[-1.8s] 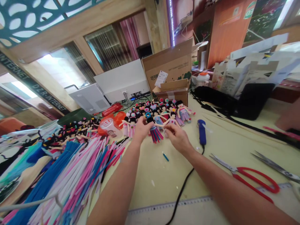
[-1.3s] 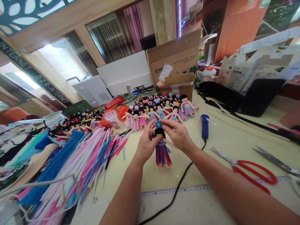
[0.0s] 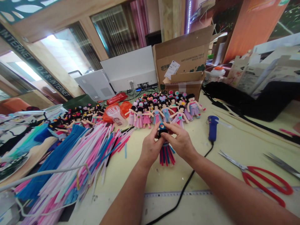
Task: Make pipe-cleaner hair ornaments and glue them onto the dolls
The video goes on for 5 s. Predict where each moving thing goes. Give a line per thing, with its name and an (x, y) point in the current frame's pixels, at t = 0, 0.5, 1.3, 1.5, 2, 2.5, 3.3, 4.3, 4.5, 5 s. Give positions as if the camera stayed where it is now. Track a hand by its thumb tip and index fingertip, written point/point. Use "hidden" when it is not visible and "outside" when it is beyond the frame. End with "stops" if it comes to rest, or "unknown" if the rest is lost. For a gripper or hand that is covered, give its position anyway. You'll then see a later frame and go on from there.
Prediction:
doll with blue and red striped skirt: (165, 146) (165, 144) (161, 118) stops
doll with pink multicolored skirt: (180, 117) (180, 117) (180, 117) (180, 117) (181, 112) (180, 112) (184, 111) (178, 115) stops
left hand: (165, 135)/(162, 123) (167, 137)/(160, 122) (161, 112)/(159, 108) (161, 113)/(159, 108) (183, 112)/(178, 112) (178, 106)/(171, 107) (183, 105)/(179, 107) (197, 186)/(187, 183) (199, 196)/(187, 189) (144, 151)/(145, 155)
right hand: (163, 133)/(160, 124) (166, 129)/(162, 123) (172, 124)/(169, 123) (172, 125)/(169, 124) (180, 124)/(178, 124) (173, 128)/(170, 129) (171, 130)/(170, 130) (151, 154)/(147, 156) (151, 159)/(147, 158) (157, 160)/(152, 162)

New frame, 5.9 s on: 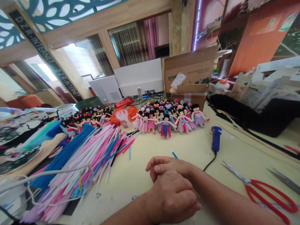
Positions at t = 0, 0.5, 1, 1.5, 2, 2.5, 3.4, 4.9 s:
short red pipe cleaner: hidden (128, 147) (128, 147) (128, 147) (129, 144) (164, 143) (173, 147) (174, 152)
left hand: (200, 208)/(192, 207) (137, 162)/(137, 164) (116, 147)/(114, 147) (125, 150)/(124, 151) (124, 149)/(125, 148) (164, 144)/(166, 144) (172, 147)/(171, 149) (173, 154)/(173, 156)
right hand: (153, 173)/(149, 171) (160, 165)/(154, 168) (160, 166)/(154, 166) (160, 166)/(154, 166) (159, 163)/(153, 163) (168, 145)/(167, 146) (175, 145)/(175, 149) (174, 148)/(175, 151)

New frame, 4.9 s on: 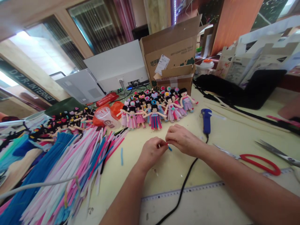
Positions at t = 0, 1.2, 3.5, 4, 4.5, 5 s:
short red pipe cleaner: (167, 144) (172, 139) hidden hidden (169, 138) (169, 137)
left hand: (166, 146)/(166, 149) (166, 139)/(163, 143) unknown

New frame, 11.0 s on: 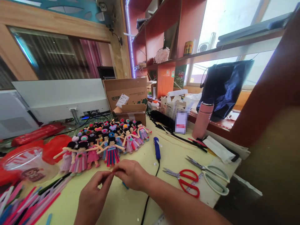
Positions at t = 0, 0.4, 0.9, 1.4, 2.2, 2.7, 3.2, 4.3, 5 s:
short red pipe cleaner: (113, 173) (117, 176) (116, 174) (112, 173) (115, 176) (116, 181) (114, 177) (115, 181) (117, 182)
left hand: (113, 175)/(112, 178) (118, 178)/(116, 183) (116, 176)/(113, 183) (111, 173)/(109, 179) (115, 175)/(113, 179) (117, 183)/(115, 189) unknown
right hand: (115, 174)/(111, 175) (118, 175)/(116, 177) (118, 174)/(118, 174) (115, 177)/(117, 177) (118, 177)/(118, 178) (120, 182)/(118, 181) (117, 178)/(119, 176) (118, 179)/(118, 183) (119, 179)/(121, 181)

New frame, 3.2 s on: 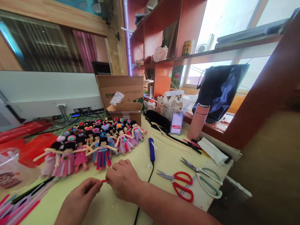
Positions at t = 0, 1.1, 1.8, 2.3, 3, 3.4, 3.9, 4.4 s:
short red pipe cleaner: (105, 181) (105, 186) (107, 187) (102, 185) (107, 186) (106, 187) (102, 185) (103, 188)
right hand: (108, 182)/(109, 179) (108, 183)/(108, 188) (110, 183)/(111, 185) (106, 186)/(108, 191) (110, 183)/(110, 188) (110, 183)/(110, 188) (105, 186)/(106, 192) (110, 182)/(109, 187)

